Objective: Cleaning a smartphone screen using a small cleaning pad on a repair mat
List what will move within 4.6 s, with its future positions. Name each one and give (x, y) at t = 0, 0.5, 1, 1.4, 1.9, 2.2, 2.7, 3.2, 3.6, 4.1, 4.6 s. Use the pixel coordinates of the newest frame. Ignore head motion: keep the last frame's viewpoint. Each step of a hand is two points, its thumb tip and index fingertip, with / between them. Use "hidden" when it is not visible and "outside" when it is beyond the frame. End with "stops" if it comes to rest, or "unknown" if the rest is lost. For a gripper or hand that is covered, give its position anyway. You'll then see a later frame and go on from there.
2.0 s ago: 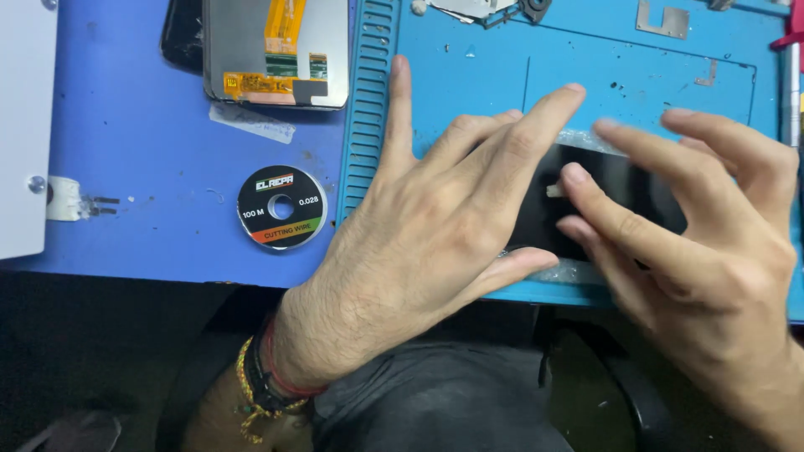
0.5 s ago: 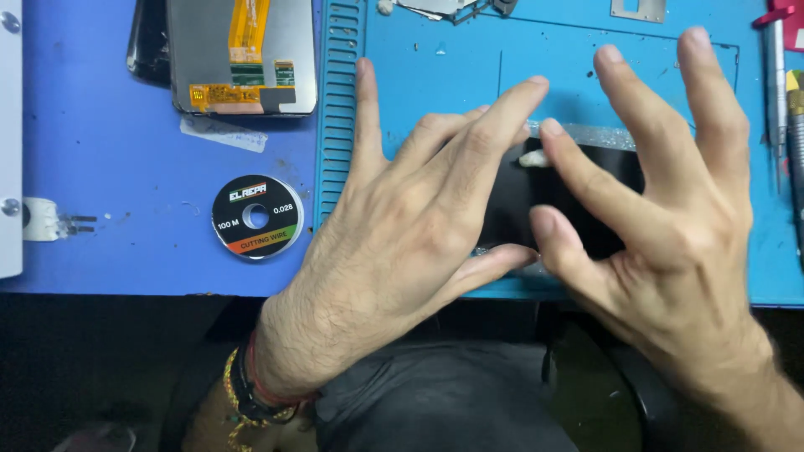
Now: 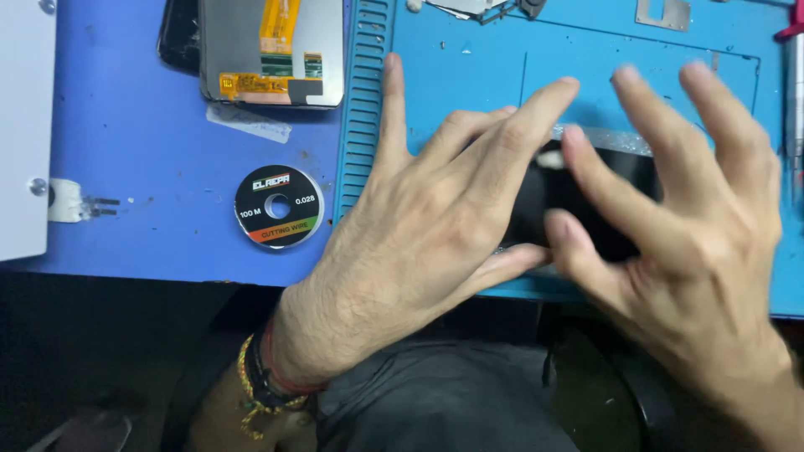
small white cleaning wad: (551, 159) (546, 179) (541, 162) (561, 199) (567, 223) (655, 214) (754, 215) (760, 211) (560, 198) (542, 175) (562, 187)
left hand: (539, 261)/(561, 91) (555, 268)/(558, 75) (547, 264)/(551, 80) (541, 263)/(547, 95) (537, 269)/(551, 106) (553, 278)/(567, 117) (555, 272)/(568, 112) (560, 282)/(570, 122) (549, 271)/(533, 141) (543, 277)/(520, 146) (547, 277)/(521, 144)
right hand: (555, 224)/(567, 150) (550, 232)/(564, 158) (545, 224)/(560, 143) (575, 244)/(575, 200) (593, 225)/(596, 214) (668, 211)/(665, 186) (762, 222)/(778, 193) (745, 224)/(771, 179) (619, 202)/(574, 186) (566, 245)/(553, 161) (577, 250)/(570, 175)

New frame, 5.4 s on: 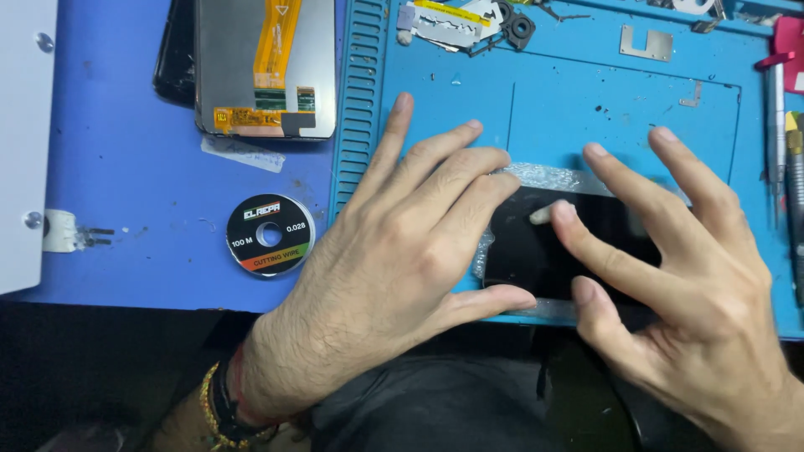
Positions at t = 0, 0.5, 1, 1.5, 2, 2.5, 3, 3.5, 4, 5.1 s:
small white cleaning wad: (544, 215) (556, 196) (543, 194) (549, 206) (563, 249) (579, 213) (575, 208) (558, 228) (544, 215) (527, 205)
left hand: (536, 305)/(510, 178) (537, 305)/(511, 180) (533, 308)/(511, 181) (533, 310)/(510, 184) (559, 338)/(534, 206) (564, 317)/(545, 184) (560, 320)/(556, 186) (550, 312)/(526, 177) (543, 314)/(517, 183) (539, 303)/(510, 167)
right hand: (571, 264)/(550, 204) (567, 256)/(545, 197) (560, 253)/(535, 195) (565, 262)/(539, 206) (560, 295)/(559, 235) (567, 270)/(567, 201) (568, 283)/(569, 206) (578, 272)/(565, 238) (578, 210)/(577, 196) (554, 253)/(543, 201)

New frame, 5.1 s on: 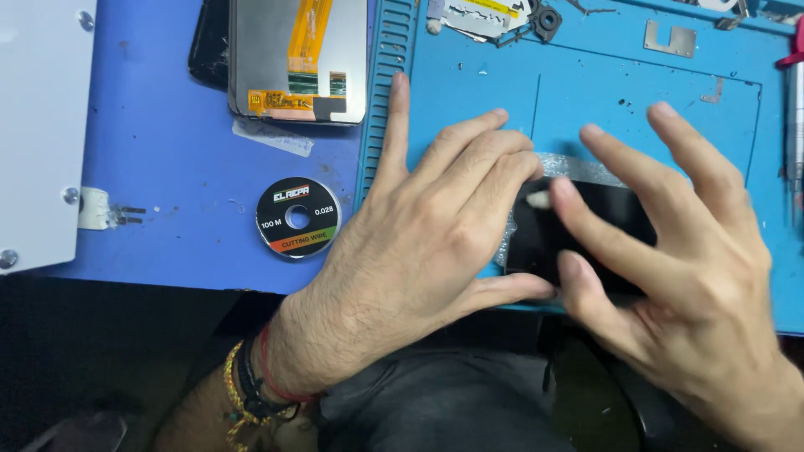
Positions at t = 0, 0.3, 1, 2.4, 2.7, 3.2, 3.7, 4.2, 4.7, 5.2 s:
small white cleaning wad: (540, 198) (542, 205) (534, 188) (528, 206) (544, 230) (622, 201) (568, 202) (562, 191) (567, 193) (564, 175)
right hand: (565, 245)/(555, 195) (565, 250)/(557, 198) (555, 233)/(552, 187) (554, 265)/(547, 214) (553, 239)/(577, 244) (640, 198)/(622, 171) (592, 249)/(573, 203) (582, 257)/(556, 192) (603, 244)/(559, 193) (594, 235)/(552, 188)

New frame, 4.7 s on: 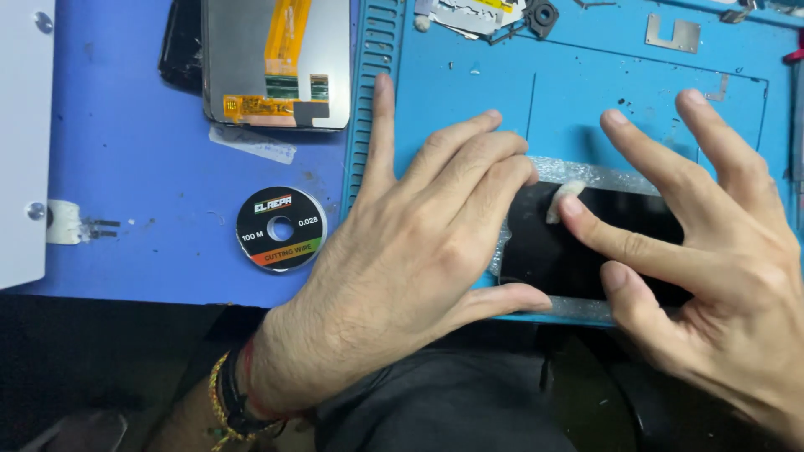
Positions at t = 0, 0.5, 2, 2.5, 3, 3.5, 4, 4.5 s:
small white cleaning wad: (563, 198) (560, 179) (581, 191) (575, 180) (571, 177) (569, 196) (569, 202) (560, 195)
right hand: (600, 252)/(554, 199) (591, 243)/(548, 193) (609, 257)/(572, 204) (608, 254)/(577, 190) (602, 257)/(568, 197) (590, 247)/(595, 179) (587, 248)/(582, 191) (588, 219)/(580, 177)

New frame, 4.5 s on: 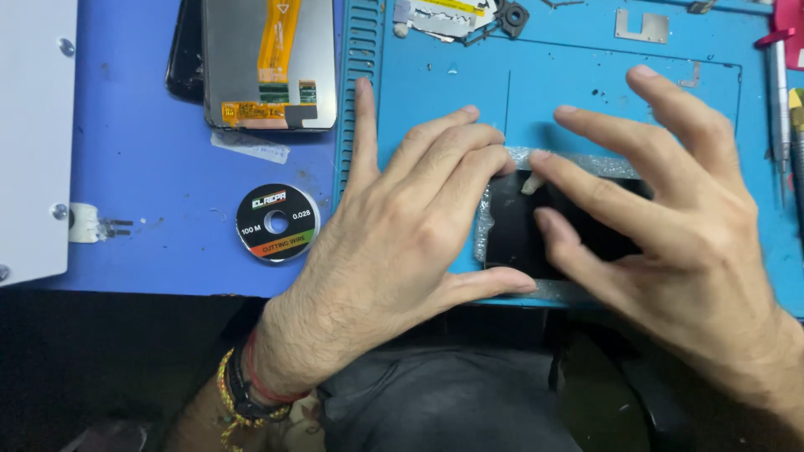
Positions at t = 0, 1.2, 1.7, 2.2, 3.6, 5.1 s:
small white cleaning wad: (533, 183) (508, 190) (505, 187) (510, 190) (515, 225) (536, 199)
left hand: (535, 292)/(502, 158) (532, 288)/(487, 163) (531, 292)/(486, 158) (531, 293)/(488, 163) (532, 301)/(502, 169) (529, 276)/(519, 162)
right hand: (560, 205)/(549, 165) (543, 232)/(523, 179) (565, 215)/(516, 175) (567, 230)/(522, 192) (533, 272)/(527, 217) (524, 268)/(539, 196)

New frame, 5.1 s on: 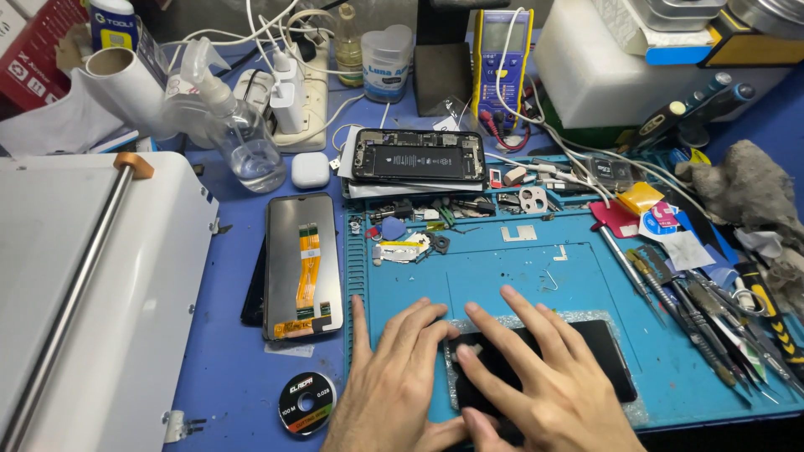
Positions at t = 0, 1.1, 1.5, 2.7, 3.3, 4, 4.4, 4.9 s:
left hand: (481, 412)/(450, 331) (482, 406)/(433, 330) (484, 420)/(429, 329) (490, 420)/(425, 332) (489, 419)/(430, 332) (485, 424)/(441, 329) (499, 416)/(453, 338) (499, 414)/(454, 324)
right hand: (466, 404)/(459, 352) (468, 387)/(446, 349) (477, 372)/(445, 348) (464, 348)/(469, 347) (476, 390)/(458, 355) (482, 389)/(455, 350) (485, 392)/(465, 355) (475, 362)/(467, 338)

